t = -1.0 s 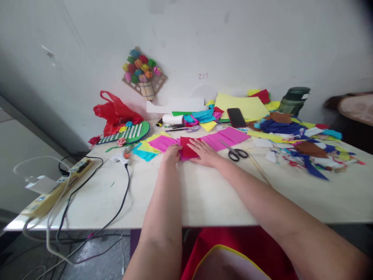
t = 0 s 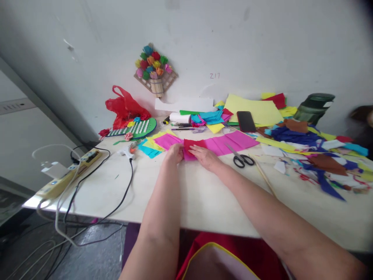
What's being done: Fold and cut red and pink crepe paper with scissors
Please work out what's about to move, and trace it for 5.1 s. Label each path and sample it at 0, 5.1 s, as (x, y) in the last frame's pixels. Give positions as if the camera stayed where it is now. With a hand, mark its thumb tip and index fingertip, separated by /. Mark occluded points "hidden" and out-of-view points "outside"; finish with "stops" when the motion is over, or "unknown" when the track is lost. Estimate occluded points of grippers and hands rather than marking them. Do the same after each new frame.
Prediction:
right hand: (197, 154)/(188, 151) (190, 161)/(186, 153)

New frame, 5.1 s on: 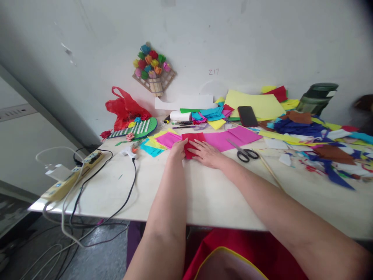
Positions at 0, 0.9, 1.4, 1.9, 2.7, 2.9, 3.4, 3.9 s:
right hand: (193, 158)/(188, 150) (203, 150)/(198, 142) (193, 158)/(189, 149) (195, 155)/(193, 148) (200, 152)/(200, 144) unknown

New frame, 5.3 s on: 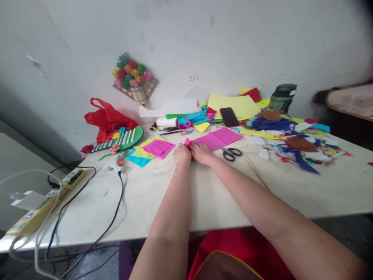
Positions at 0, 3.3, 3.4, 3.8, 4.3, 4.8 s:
red crepe paper: (189, 148) (184, 144) (184, 144) (183, 144) (181, 142) (180, 141)
pink crepe paper strip: (213, 140) (204, 141) (204, 142) (203, 141) (202, 142) (201, 140)
black-handled scissors: (228, 152) (215, 148) (214, 148) (214, 147) (215, 144) (208, 146)
left hand: (185, 149)/(183, 149) (183, 143)/(181, 146) (183, 143)/(181, 146) (183, 142)/(180, 145) stops
right hand: (191, 151)/(189, 145) (214, 147)/(214, 141) (213, 148)/(214, 142) (216, 149)/(216, 145) (215, 145)/(217, 145) (198, 139)/(202, 146)

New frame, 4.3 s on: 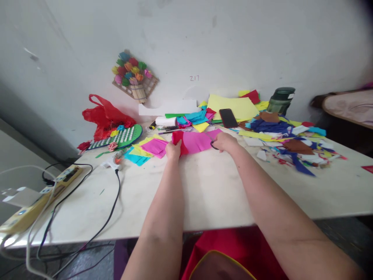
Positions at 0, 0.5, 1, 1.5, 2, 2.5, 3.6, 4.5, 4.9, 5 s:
black-handled scissors: (213, 144) (206, 146) (200, 147) (199, 141) (206, 147) (204, 150) (195, 151) stops
left hand: (180, 140)/(178, 144) (180, 140)/(178, 143) (178, 138)/(177, 140) (177, 138)/(176, 139) stops
right hand: (213, 145)/(215, 146) (197, 139)/(201, 146) (192, 139)/(195, 146) (195, 134)/(196, 138) (203, 143)/(203, 151) (201, 147)/(201, 157) (191, 147)/(192, 155) stops

